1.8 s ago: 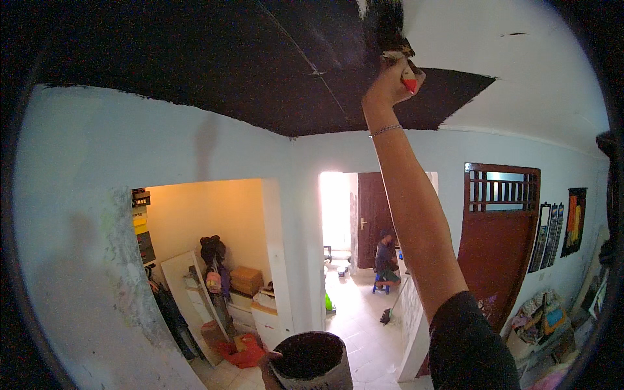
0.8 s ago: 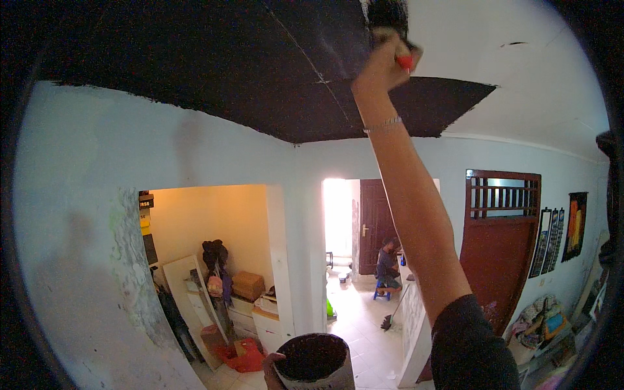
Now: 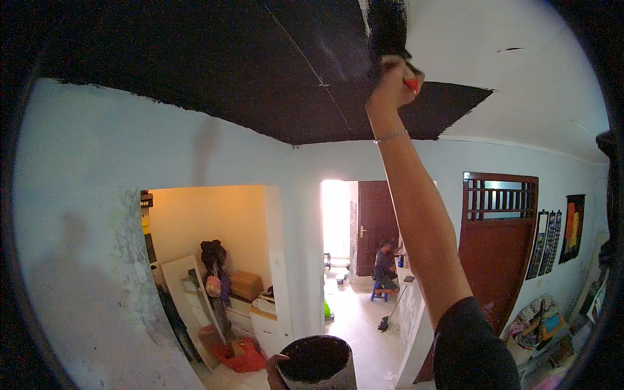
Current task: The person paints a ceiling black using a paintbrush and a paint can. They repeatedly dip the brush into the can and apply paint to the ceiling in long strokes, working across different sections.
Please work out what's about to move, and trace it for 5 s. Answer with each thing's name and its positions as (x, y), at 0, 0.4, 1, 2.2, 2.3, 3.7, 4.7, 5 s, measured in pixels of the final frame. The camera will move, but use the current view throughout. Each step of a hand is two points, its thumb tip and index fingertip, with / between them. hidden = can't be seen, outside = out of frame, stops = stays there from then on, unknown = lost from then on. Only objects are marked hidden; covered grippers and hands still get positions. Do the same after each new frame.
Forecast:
wooden paintbrush with red handle tip: (400, 66) (362, 11) (399, 116) (394, 341) (389, 347) (430, 306) stops
white can of black paint: (317, 368) (317, 369) (326, 374) (389, 363) stops
left hand: outside/(293, 356) outside/(284, 358) outside/(288, 372) (407, 379)/(378, 365) stops
right hand: (401, 59)/(402, 63) outside (405, 118)/(406, 118) (388, 348)/(397, 343) (385, 354)/(393, 348) (430, 301)/(433, 288) (431, 296)/(437, 288) (429, 301)/(435, 292)

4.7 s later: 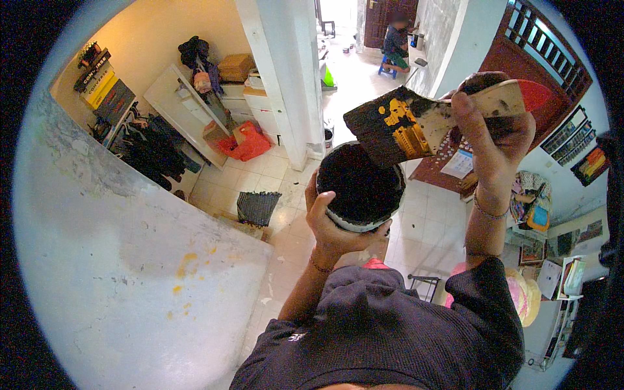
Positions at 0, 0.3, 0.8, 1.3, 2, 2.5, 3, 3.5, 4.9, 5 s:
wooden paintbrush with red handle tip: (442, 116) (439, 121) (435, 128) (441, 127) (430, 136) (425, 146) (425, 145) (424, 139) (304, 146) (296, 149)
white can of black paint: (361, 187) (358, 186) (359, 184) (361, 181) (356, 176) (353, 174) (360, 175) (360, 173) (262, 245) (255, 250)
left hand: (386, 220)/(337, 190) (384, 217)/(332, 188) (384, 215)/(331, 184) (385, 213)/(335, 179) (381, 209)/(328, 178) (378, 206)/(325, 174) (383, 208)/(335, 173) (382, 204)/(334, 176) (309, 251)/(225, 272) (303, 256)/(220, 279)
right hand: (449, 99)/(463, 89) (443, 107)/(458, 94) (437, 121)/(450, 89) (443, 113)/(458, 92) (434, 124)/(450, 109) (426, 139)/(440, 125) (428, 134)/(442, 117) (421, 135)/(432, 113) (312, 112)/(307, 118) (304, 117)/(301, 119)

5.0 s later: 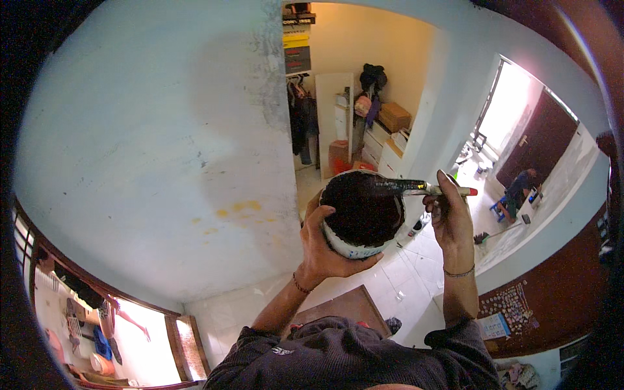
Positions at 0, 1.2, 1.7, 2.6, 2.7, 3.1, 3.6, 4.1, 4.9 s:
wooden paintbrush with red handle tip: (424, 187) (345, 38) (334, 0) hidden hidden hidden hidden hidden hidden
white can of black paint: (362, 214) (285, 158) (247, 139) (237, 156) (236, 157) (233, 168) (226, 168) (229, 171) (238, 185)
left hand: (375, 249)/(334, 206) (298, 189)/(233, 105) (265, 167)/(208, 90) (255, 176)/(192, 121) (255, 179)/(192, 121) (251, 190)/(188, 132) (242, 197)/(178, 139) (247, 197)/(180, 147) (269, 222)/(183, 164)
right hand: (442, 173)/(437, 175) (345, 34)/outside outside unknown

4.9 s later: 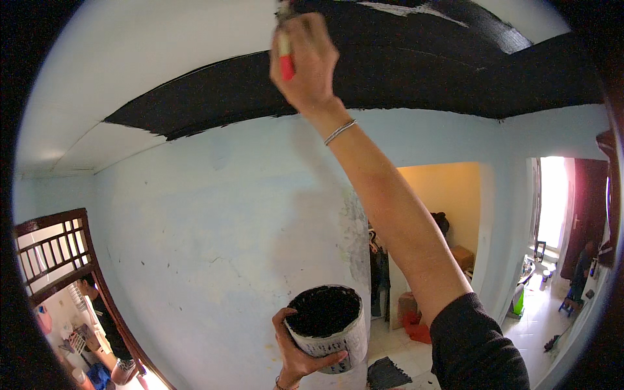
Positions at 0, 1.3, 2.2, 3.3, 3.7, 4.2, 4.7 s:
wooden paintbrush with red handle tip: (284, 29) (393, 24) (339, 29) (481, 53) (478, 52) (471, 46) (466, 48)
white can of black paint: (328, 328) (325, 338) (322, 342) (331, 335) (339, 335) stops
left hand: (345, 353)/(291, 308) (344, 362)/(291, 321) (340, 366)/(287, 324) (346, 361)/(295, 316) (354, 362)/(302, 316) (354, 357)/(302, 314) (356, 357)/(304, 318)
right hand: (282, 34)/(286, 27) (382, 24)/(391, 26) (326, 30)/(329, 26) (478, 47)/(484, 53) (469, 42)/(471, 46) (476, 45)/(475, 43) (481, 53)/(474, 46)

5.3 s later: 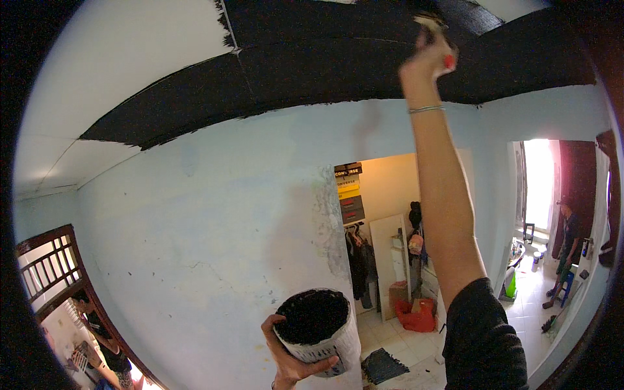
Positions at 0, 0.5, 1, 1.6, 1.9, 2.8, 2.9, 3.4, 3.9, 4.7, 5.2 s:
wooden paintbrush with red handle tip: (434, 28) (394, 21) (339, 23) (391, 37) (368, 32) (368, 33) (357, 35) (365, 34) (349, 30) (316, 32) (442, 25)
white can of black paint: (318, 331) (316, 334) (307, 336) (295, 339) (293, 339) (291, 339) (291, 339) (290, 340) (290, 342) (302, 337) (312, 333)
left hand: (335, 357)/(276, 313) (333, 358)/(274, 318) (330, 363)/(267, 320) (319, 365)/(253, 323) (315, 361)/(254, 326) (314, 366)/(249, 325) (314, 366)/(250, 323) (314, 367)/(249, 324) (313, 366)/(248, 329) (322, 365)/(258, 318) (330, 361)/(268, 311)
right hand: (435, 28)/(434, 26) (396, 21)/(407, 23) (347, 26)/(358, 25) (389, 31)/(396, 33) (370, 32)/(384, 35) (383, 39)/(375, 33) (381, 38)/(374, 33) (364, 34)/(376, 39) (347, 29)/(351, 33) (320, 39)/(324, 34) (433, 19)/(436, 21)

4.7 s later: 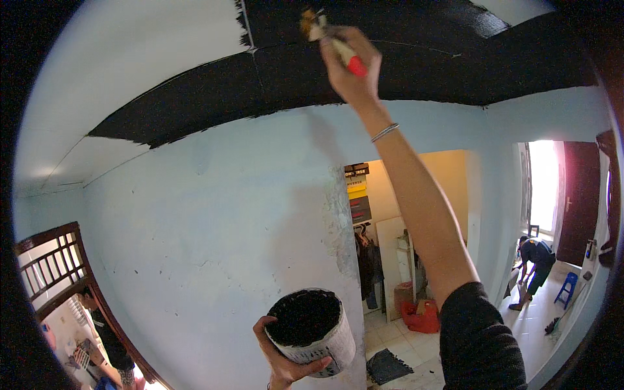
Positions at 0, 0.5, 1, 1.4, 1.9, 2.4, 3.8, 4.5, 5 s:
wooden paintbrush with red handle tip: (327, 35) (446, 28) (453, 23) (400, 12) (483, 33) (448, 27) (476, 33) (369, 21) (324, 35)
white can of black paint: (311, 331) (321, 327) (330, 326) (332, 323) (326, 328) (327, 330) (329, 328) (325, 330) (307, 333)
left hand: (330, 359)/(268, 313) (338, 355)/(278, 306) (344, 353)/(284, 305) (346, 351)/(288, 305) (342, 353)/(285, 309) (345, 358)/(286, 310) (344, 353)/(287, 310) (340, 354)/(287, 315) (327, 358)/(267, 316)
right hand: (331, 42)/(334, 37) (437, 23)/(441, 24) (448, 21)/(454, 23) (396, 7)/(405, 8) (476, 26)/(480, 29) (445, 29)/(448, 29) (472, 27)/(466, 19) (381, 25)/(382, 24) (321, 40)/(327, 39)

